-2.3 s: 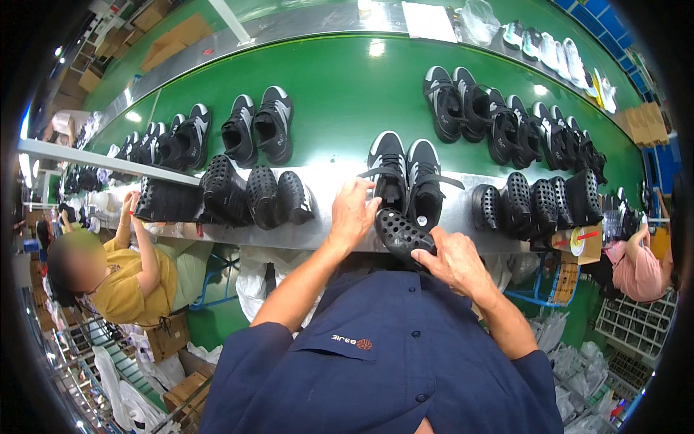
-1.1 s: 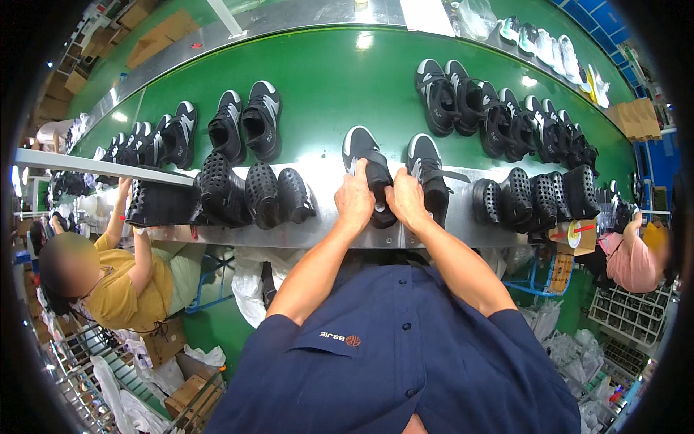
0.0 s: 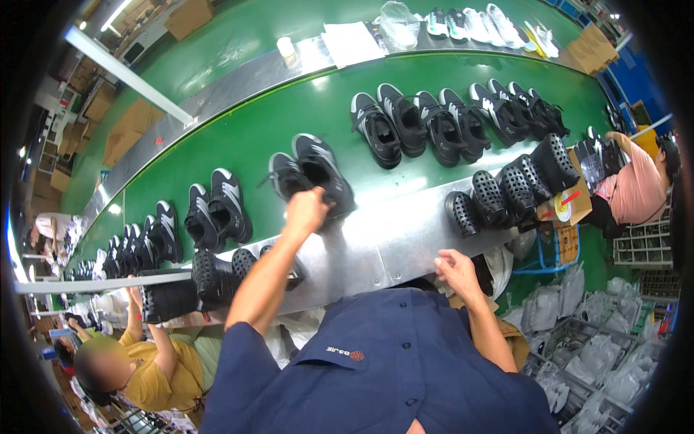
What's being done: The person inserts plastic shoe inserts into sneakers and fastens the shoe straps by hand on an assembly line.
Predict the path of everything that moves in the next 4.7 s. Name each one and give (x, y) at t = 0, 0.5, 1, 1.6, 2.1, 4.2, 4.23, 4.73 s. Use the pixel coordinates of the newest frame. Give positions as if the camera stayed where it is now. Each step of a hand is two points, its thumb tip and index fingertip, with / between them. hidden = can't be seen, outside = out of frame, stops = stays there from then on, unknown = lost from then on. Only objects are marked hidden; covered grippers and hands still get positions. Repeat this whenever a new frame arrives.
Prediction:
black and grey strap sneaker: (291, 182) (263, 190) stops
black and grey strap sneaker: (323, 174) (289, 167) stops
black and grey strap sneaker: (375, 130) (370, 127) (370, 183) (346, 223) (346, 223) (360, 233) (358, 234) (326, 253)
black and grey strap sneaker: (402, 119) (400, 114) (411, 176) (394, 218) (402, 234) (401, 208) (399, 210) (397, 217)
left hand: (334, 207)/(323, 198) (418, 159)/(413, 135) (405, 185)/(390, 177) (393, 242)/(393, 229) (393, 200)/(383, 201) (372, 255)/(355, 252) (362, 258)/(345, 259) (249, 289)/(247, 288)
right hand: (435, 262)/(437, 254) (460, 299)/(461, 294) (474, 294)/(473, 290) (407, 236)/(409, 218) (408, 213)/(416, 214) (417, 222)/(421, 215) (415, 223)/(420, 216) (432, 256)/(441, 253)

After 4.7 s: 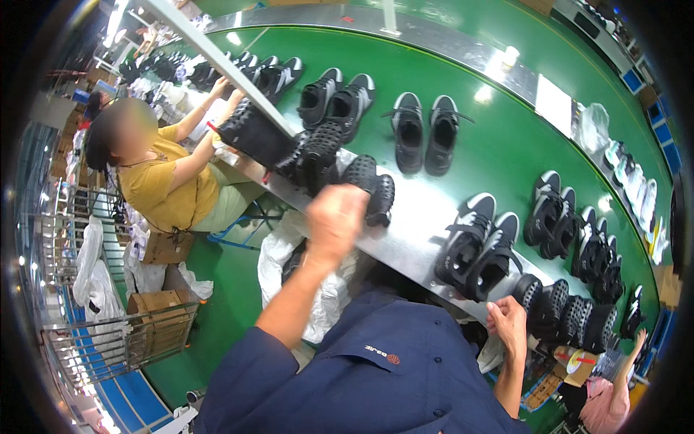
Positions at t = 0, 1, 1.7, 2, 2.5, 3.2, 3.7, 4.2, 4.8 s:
black and grey strap sneaker: (464, 239) (464, 239) (476, 233) (471, 228) (454, 224) (455, 222) (455, 230) (450, 228) (442, 254)
black perforated plastic shoe insert: hidden (461, 264) (464, 296) (465, 280) hidden hidden hidden hidden hidden
left hand: (360, 194)/(356, 192) (450, 260)/(448, 237) (455, 255)/(466, 244) (460, 246)/(463, 239) (449, 245)/(456, 218) (440, 238)/(448, 233) (435, 239)/(435, 234) (432, 241)/(434, 230) (396, 251)/(411, 220)
right hand: (489, 303)/(493, 307) (454, 271)/(446, 264) (470, 313)/(484, 314) (471, 297)/(485, 298) (458, 257)/(472, 249) (444, 251)/(445, 263) (442, 256)/(444, 263) (442, 257)/(442, 265) (461, 274)/(467, 249)

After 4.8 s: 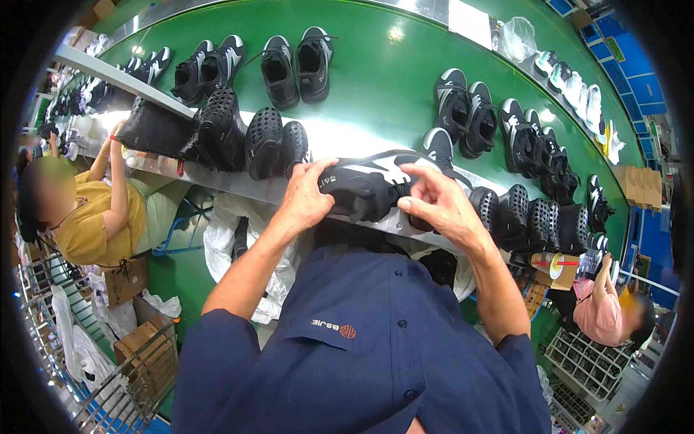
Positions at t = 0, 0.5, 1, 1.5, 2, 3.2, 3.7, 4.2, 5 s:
black and grey strap sneaker: (371, 187) (374, 204) (382, 206) (382, 208) (374, 212) (389, 199) (395, 207) (396, 206) (370, 172)
left hand: (325, 199)/(333, 162) (326, 192)/(351, 156) (332, 181)/(374, 153) (332, 183)/(376, 156) (319, 196)/(359, 165) (349, 154)/(401, 129) (354, 154)/(412, 132) (346, 159)/(406, 135) (328, 210)/(324, 179)
right hand: (401, 204)/(400, 175) (393, 215)/(396, 210) (386, 201)/(395, 202) (374, 194)/(382, 193) (388, 179)/(391, 175) (398, 246)/(409, 235) (408, 210)/(417, 197) (397, 189)/(404, 184) (359, 201)/(367, 180)

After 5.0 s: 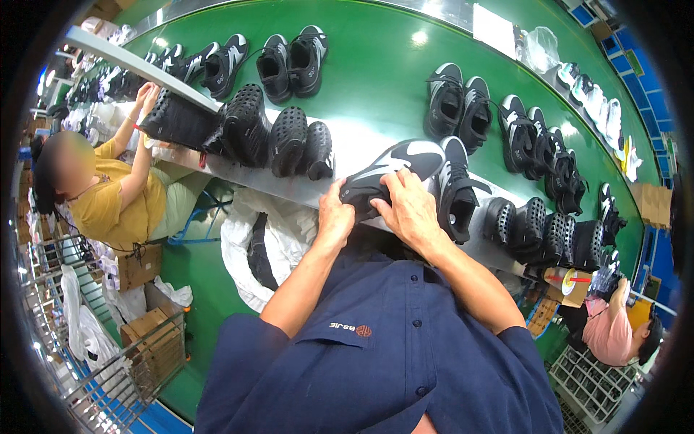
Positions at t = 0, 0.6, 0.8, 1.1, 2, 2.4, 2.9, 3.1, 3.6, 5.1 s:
black and grey strap sneaker: (390, 176) (389, 177) (389, 179) (373, 161) (384, 164) stops
black and grey strap sneaker: (455, 190) (455, 190) (455, 190) (455, 190) (435, 177) (426, 178) (430, 187) (427, 185) (426, 186) (412, 181)
left hand: (347, 210)/(344, 180) (365, 194)/(361, 183) (366, 195)/(363, 190) (350, 184)/(345, 176) (436, 196)/(412, 197) (425, 189)/(412, 191) (414, 194)/(410, 198) (412, 193)/(409, 198) (406, 193)/(405, 197) (371, 220)/(390, 207)
right hand: (377, 203)/(387, 184) (380, 182)/(380, 179) (379, 185)/(379, 181) (315, 368)/(274, 325) (416, 209)/(423, 210) (428, 204)/(426, 209) (438, 187)/(437, 197) (433, 200)/(429, 209) (425, 207)/(420, 218) (418, 214)/(426, 210)

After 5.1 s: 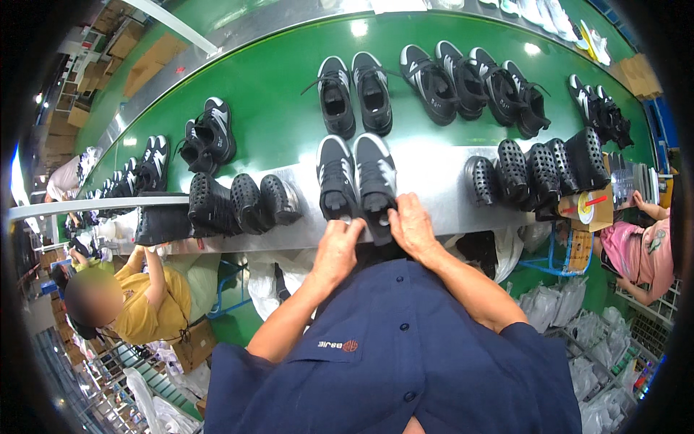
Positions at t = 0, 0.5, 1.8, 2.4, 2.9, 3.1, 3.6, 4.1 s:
black and grey strap sneaker: (337, 180) (312, 156) (229, 128) stops
black and grey strap sneaker: (375, 184) (366, 159) (256, 118) stops
black and grey strap sneaker: (336, 97) (336, 97) (331, 158) (340, 186) stops
black and grey strap sneaker: (372, 93) (372, 93) (376, 143) (389, 177) (393, 193) (398, 191) (390, 175) (392, 177)
left hand: (351, 239)/(362, 220) (361, 207)/(342, 195) (355, 205)/(358, 188) (388, 173)/(385, 168) (390, 148)/(380, 149) (392, 141)/(383, 143) (375, 175)/(371, 168) (381, 173)/(378, 167)
right hand: (396, 212)/(401, 205) (439, 125)/(445, 97) (392, 177)/(397, 159) (401, 185)/(409, 174) (406, 162)/(414, 161) (407, 161)/(417, 162) (569, 170)/(585, 173) (545, 187)/(559, 191)

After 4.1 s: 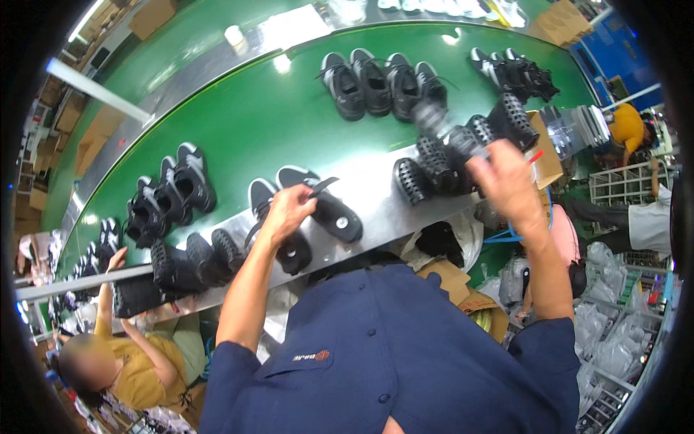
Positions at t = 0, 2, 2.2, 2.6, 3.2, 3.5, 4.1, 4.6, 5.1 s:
black and grey strap sneaker: (276, 226) (276, 226) (276, 226) (276, 226) (272, 210) (287, 200) (293, 206) (286, 211) (293, 208)
black perforated plastic shoe insert: hidden hidden (118, 302) (120, 317) (298, 264) (322, 250) hidden hidden hidden
left hand: (313, 203)/(309, 198) (203, 269)/(201, 271) (122, 311)/(113, 318) (142, 326)/(134, 335) (277, 230)/(275, 225) (297, 226)/(294, 218) (306, 210)/(305, 200) (291, 221)/(281, 216) (313, 258)/(315, 249)
right hand: (470, 167)/(488, 165) (372, 227)/(383, 225) (338, 236)/(344, 235) (279, 246)/(283, 227) (310, 274)/(323, 237) (339, 262)/(359, 250) (315, 226)/(328, 215) (321, 214)/(321, 207) (348, 215)/(353, 205)

